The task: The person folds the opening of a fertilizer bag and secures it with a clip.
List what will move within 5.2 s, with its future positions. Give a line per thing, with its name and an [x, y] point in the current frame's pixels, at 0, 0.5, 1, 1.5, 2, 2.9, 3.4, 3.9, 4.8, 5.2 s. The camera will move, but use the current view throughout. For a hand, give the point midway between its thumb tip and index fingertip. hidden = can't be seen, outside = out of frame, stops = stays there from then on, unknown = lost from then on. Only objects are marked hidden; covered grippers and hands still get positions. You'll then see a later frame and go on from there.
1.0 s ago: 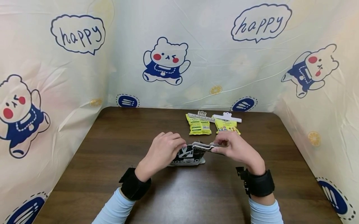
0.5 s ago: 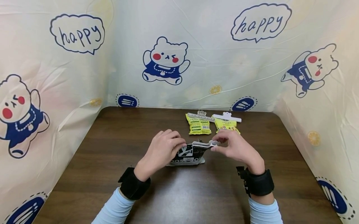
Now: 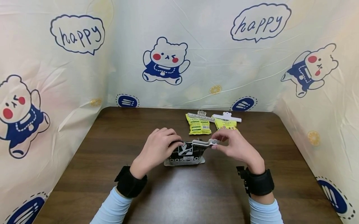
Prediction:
long white ruler clip: [210, 144] [210, 144] [206, 143] [206, 142] [205, 143] [202, 144] [201, 143] [201, 142] [198, 142] [198, 142]
left hand: [177, 143] [177, 144] [177, 144] [175, 143] [171, 143] [172, 144] [170, 143] stops
right hand: [207, 145] [207, 145] [203, 145] [200, 144] [201, 144] [197, 145] [195, 144] stops

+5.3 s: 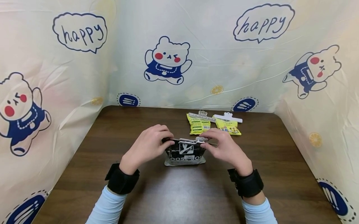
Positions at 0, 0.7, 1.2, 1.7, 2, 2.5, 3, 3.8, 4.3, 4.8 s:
long white ruler clip: [199, 142] [198, 142] [194, 142] [194, 141] [194, 141] [193, 142] stops
right hand: [195, 143] [195, 144] [191, 144] [191, 144] [191, 144] [190, 144] [188, 144] [187, 143] [201, 146] [202, 146]

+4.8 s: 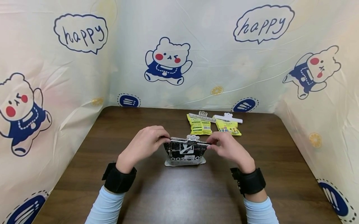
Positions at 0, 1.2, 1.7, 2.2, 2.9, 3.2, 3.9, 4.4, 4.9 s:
black and white fertilizer bag: [186, 154] [186, 150] [184, 148] [184, 152] [182, 152] [180, 151] [176, 147] stops
long white ruler clip: [191, 141] [191, 135] [189, 134] [189, 137] [188, 139] [185, 137] [179, 133] stops
left hand: [164, 141] [175, 143] [184, 157] [185, 168] [185, 166] [184, 165] [176, 159] [173, 157] [172, 155]
right hand: [202, 147] [199, 140] [198, 141] [196, 143] [192, 144] [193, 144] [188, 158] [185, 162] [184, 160]

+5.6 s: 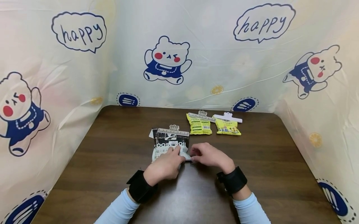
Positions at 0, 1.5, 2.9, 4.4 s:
black and white fertilizer bag: [171, 145] [169, 132] [170, 129] hidden
long white ruler clip: [173, 131] [173, 121] [172, 117] hidden
left hand: [174, 167] [172, 154] [176, 150] unknown

